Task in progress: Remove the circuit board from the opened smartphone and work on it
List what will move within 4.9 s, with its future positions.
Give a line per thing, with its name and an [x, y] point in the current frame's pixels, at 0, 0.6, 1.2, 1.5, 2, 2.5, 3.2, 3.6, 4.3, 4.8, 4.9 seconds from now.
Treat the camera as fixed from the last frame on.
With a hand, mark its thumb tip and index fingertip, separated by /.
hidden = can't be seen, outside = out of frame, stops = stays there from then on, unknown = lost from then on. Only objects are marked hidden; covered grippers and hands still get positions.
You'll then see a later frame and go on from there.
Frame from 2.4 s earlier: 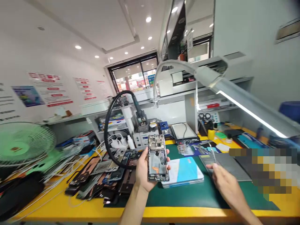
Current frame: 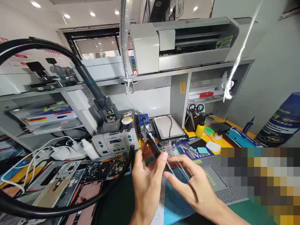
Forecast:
opened smartphone: [158, 154] [164, 153] [162, 155] [162, 156] [162, 155] [162, 153] [152, 160] [143, 161] [152, 164] [158, 167] [159, 168]
metal tweezers: [185, 175] [195, 162] [194, 161] [195, 161] [194, 165] [195, 171] [190, 175] [201, 174] [209, 187] [207, 196] [206, 193]
phone circuit board: hidden hidden hidden hidden hidden hidden [140, 141] [141, 139] [151, 141] [157, 145] [157, 145]
left hand: [164, 153]/[152, 142] [150, 150]/[148, 144] [150, 148]/[147, 142] [149, 148]/[146, 142] [152, 151]/[147, 144] [156, 153]/[149, 143] [148, 159]/[156, 144] [122, 151]/[159, 149] [137, 151]/[167, 154] [144, 155]/[166, 155] [143, 155]/[168, 157]
right hand: [168, 175]/[168, 163] [173, 155]/[173, 159] [173, 157]/[173, 162] [174, 159]/[175, 165] [173, 160]/[172, 166] [173, 162]/[171, 168] [179, 184]/[176, 171] [192, 173]/[189, 165] [196, 176]/[193, 164] [195, 183]/[188, 174] [194, 183]/[186, 175]

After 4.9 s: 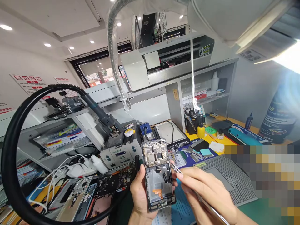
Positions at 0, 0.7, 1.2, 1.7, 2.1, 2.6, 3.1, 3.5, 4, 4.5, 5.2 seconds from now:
opened smartphone: [158, 174] [161, 176] [161, 178] [161, 177] [159, 176] [154, 171] [155, 171] [156, 170] [154, 172] [152, 172] [154, 175]
metal tweezers: [197, 193] [200, 196] [201, 198] [207, 199] [213, 181] [194, 163] [192, 166] [188, 164] [196, 163] [193, 164] [187, 172]
phone circuit board: [155, 153] [158, 154] [157, 155] [157, 153] [156, 153] [152, 152] [153, 155] [156, 161] [147, 154] [144, 152] [148, 152]
left hand: [144, 164]/[165, 163] [147, 165]/[170, 162] [146, 163]/[171, 161] [145, 163]/[164, 160] [144, 160]/[170, 165] [144, 156]/[163, 156] [145, 158]/[161, 156] [148, 162]/[159, 158] [141, 158]/[158, 156] [137, 161]/[159, 157] [138, 162]/[166, 159]
right hand: [189, 185]/[178, 178] [189, 186]/[176, 179] [188, 185]/[175, 178] [190, 184]/[179, 176] [191, 170]/[182, 166] [184, 157]/[180, 166] [183, 156]/[181, 168] [185, 151]/[182, 161] [186, 155]/[187, 167] [181, 156]/[188, 174] [177, 158]/[183, 176]

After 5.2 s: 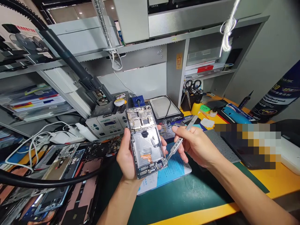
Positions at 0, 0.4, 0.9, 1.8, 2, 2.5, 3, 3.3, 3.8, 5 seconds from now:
opened smartphone: [146, 141] [147, 142] [156, 148] [163, 148] [167, 148] [166, 148] [159, 141] [152, 133] [155, 134] [153, 129]
metal tweezers: [181, 140] [183, 137] [188, 135] [191, 127] [191, 124] [193, 134] [176, 129] [176, 132] [178, 129] [179, 129]
phone circuit board: [141, 119] [143, 119] [153, 124] [156, 124] [161, 123] hidden hidden hidden hidden hidden
left hand: [129, 128]/[161, 127] [130, 128]/[164, 131] [141, 131]/[176, 138] [156, 133]/[165, 129] [164, 137]/[166, 127] [170, 138]/[162, 131] [162, 136]/[148, 123] [155, 133]/[141, 124] [140, 127]/[141, 124] [140, 133]/[141, 130]
right hand: [173, 127]/[176, 143] [181, 125]/[176, 138] [180, 136]/[171, 136] [190, 120]/[179, 129] [190, 115]/[184, 126] [190, 111]/[192, 128] [167, 152]/[167, 145] [162, 151]/[178, 151] [165, 142]/[181, 144] [165, 140]/[182, 144]

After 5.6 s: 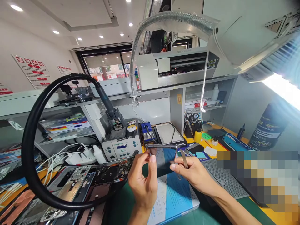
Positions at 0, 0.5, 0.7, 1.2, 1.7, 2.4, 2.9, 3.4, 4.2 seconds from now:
opened smartphone: [163, 156] [161, 164] [162, 164] [156, 159] [164, 186] [167, 184] [165, 183] [166, 182] [162, 180]
metal tweezers: [185, 161] [189, 170] [189, 171] [196, 173] [201, 165] [211, 156] [215, 160] [212, 150] [201, 177]
phone circuit board: hidden [157, 168] [157, 169] [143, 160] [169, 161] [172, 164] [173, 160] [174, 158] [192, 147]
left hand: [152, 160]/[153, 155] [176, 173]/[155, 146] [175, 175]/[155, 146] [158, 165]/[145, 146] [153, 160]/[181, 178] [155, 162]/[181, 183] [154, 161]/[180, 178] [158, 157]/[183, 168] [154, 156]/[183, 165]
right hand: [170, 166]/[183, 175] [180, 164]/[173, 156] [181, 163]/[174, 155] [183, 165]/[180, 150] [184, 161]/[179, 149] [190, 159]/[185, 156] [187, 162]/[186, 156] [187, 153]/[183, 152] [188, 153]/[191, 152]

